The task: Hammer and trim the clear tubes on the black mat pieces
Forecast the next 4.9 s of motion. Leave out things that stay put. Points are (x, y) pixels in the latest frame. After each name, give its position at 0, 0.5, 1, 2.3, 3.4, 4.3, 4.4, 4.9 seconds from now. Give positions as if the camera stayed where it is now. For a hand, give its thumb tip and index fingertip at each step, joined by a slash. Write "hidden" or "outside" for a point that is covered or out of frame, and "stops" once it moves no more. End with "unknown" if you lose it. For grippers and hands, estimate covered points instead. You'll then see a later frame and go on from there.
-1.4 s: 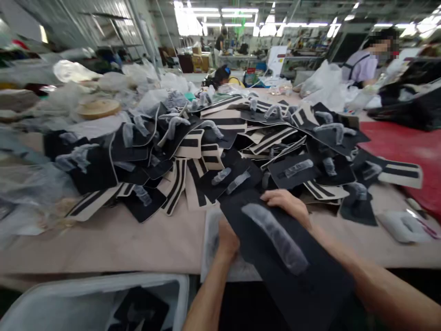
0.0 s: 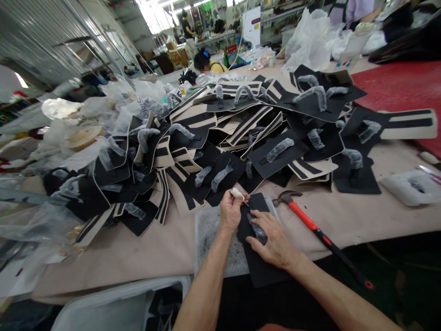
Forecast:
red and black claw hammer: (314, 227) (314, 227) (314, 227) (307, 215) (321, 226) stops
white-handled punch tool: (238, 195) (239, 195) (247, 198) (247, 203) (254, 204) (220, 203) (228, 202) (245, 196)
left hand: (242, 194)/(241, 194) (243, 194)/(242, 195) (251, 203)/(252, 198) (252, 206)/(254, 202) (260, 205)/(254, 204) (227, 201)/(225, 200) (234, 202)/(232, 201) (251, 197)/(250, 196)
right hand: (251, 239)/(250, 223) (251, 238)/(250, 222) (287, 223)/(286, 211) (283, 206)/(294, 217) (258, 226)/(246, 222) (261, 230)/(261, 213) (262, 233)/(261, 217) (257, 235)/(260, 219)

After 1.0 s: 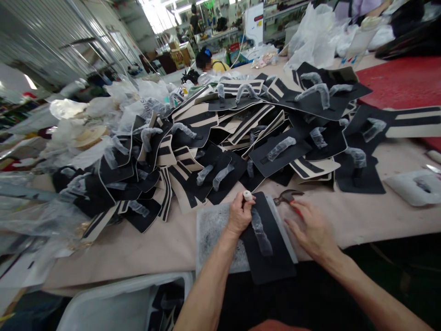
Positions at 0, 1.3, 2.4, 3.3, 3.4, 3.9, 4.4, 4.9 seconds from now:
red and black claw hammer: (310, 223) (307, 213) (321, 225) stops
white-handled punch tool: (247, 197) (248, 201) (254, 202) (221, 201) (228, 201) (246, 194) (248, 195) (255, 198)
left hand: (252, 201)/(253, 196) (253, 204)/(255, 201) (260, 203)/(255, 202) (228, 199)/(225, 198) (235, 200)/(233, 199) (252, 195)/(251, 194) (254, 195)/(253, 196) (261, 203)/(260, 200)
right hand: (287, 222)/(287, 210) (283, 205)/(294, 215) (258, 224)/(247, 220) (261, 228)/(261, 211) (262, 231)/(261, 216) (257, 232)/(261, 217) (264, 232)/(260, 217) (286, 219)/(285, 209)

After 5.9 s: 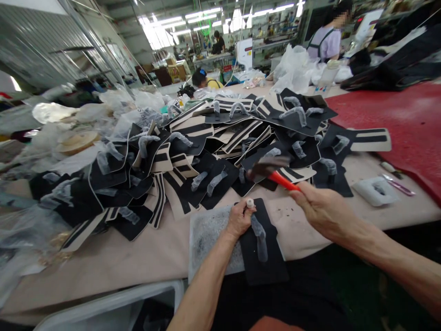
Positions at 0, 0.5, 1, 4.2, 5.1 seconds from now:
red and black claw hammer: (318, 208) (309, 214) (306, 214) (309, 224) (309, 224)
white-handled punch tool: (249, 203) (249, 204) (249, 205) (211, 216) (212, 214)
black mat piece with clear tube: (198, 181) (198, 181) (198, 181) (198, 181) (238, 178)
left hand: (253, 208)/(254, 205) (252, 208)/(254, 205) (252, 208)/(254, 206) (216, 211)/(217, 211) (218, 212)/(217, 211)
right hand: (290, 197)/(297, 204) (293, 204)/(302, 216) (284, 209)/(290, 215) unknown

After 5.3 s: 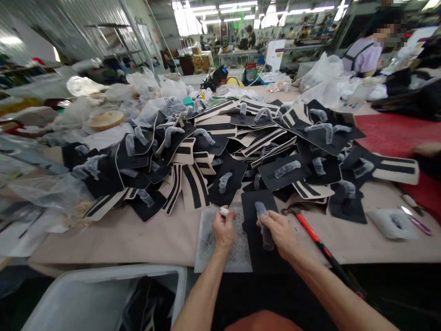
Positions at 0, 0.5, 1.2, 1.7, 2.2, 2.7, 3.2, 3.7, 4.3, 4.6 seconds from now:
red and black claw hammer: (317, 240) (317, 240) (317, 240) (319, 242) (322, 253) (346, 231) (321, 241) (315, 239) stops
white-handled punch tool: (225, 212) (253, 204) (251, 206) (258, 210) (259, 214) (259, 212) (260, 214) (260, 213) (261, 202) (235, 196)
black mat piece with clear tube: (265, 231) (268, 250) (267, 249) (269, 252) (269, 252) (269, 252) (269, 252) (267, 254) stops
left hand: (231, 210)/(227, 207) (259, 206)/(257, 204) (258, 207)/(257, 207) (263, 214)/(263, 211) (263, 217)/(265, 212) (263, 217)/(263, 214) (263, 218)/(264, 214) (262, 218)/(266, 212) (272, 211)/(269, 212) (242, 196)/(240, 197)
right hand: (259, 213)/(260, 223) (264, 228)/(260, 224) (266, 227)/(260, 224) (304, 234)/(305, 227) (313, 233)/(311, 244) (316, 216)/(318, 224) (307, 225)/(310, 237) (265, 244)/(252, 238) (262, 239)/(252, 234) (267, 236)/(259, 228)

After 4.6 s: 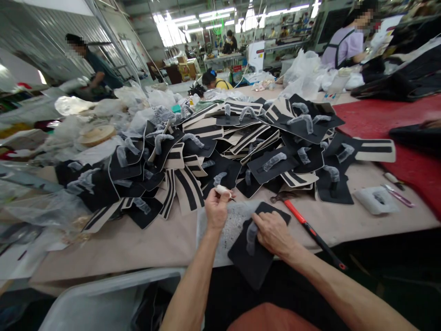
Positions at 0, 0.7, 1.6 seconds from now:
white-handled punch tool: (223, 191) (237, 197) (245, 200)
left hand: (229, 191)/(229, 192) (243, 198)/(242, 198) (250, 201)/(250, 202)
right hand: (260, 227)/(252, 220) (248, 230)/(252, 217) (249, 230)/(252, 219)

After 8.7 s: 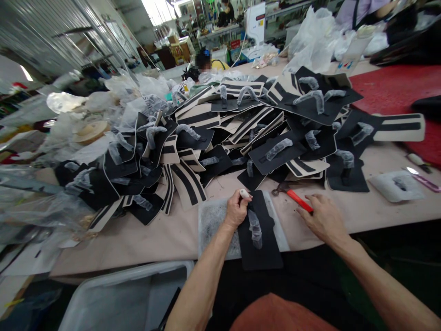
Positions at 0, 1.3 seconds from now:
red and black claw hammer: (314, 214) (308, 204)
right hand: (299, 207)/(303, 200) (287, 204)/(294, 210)

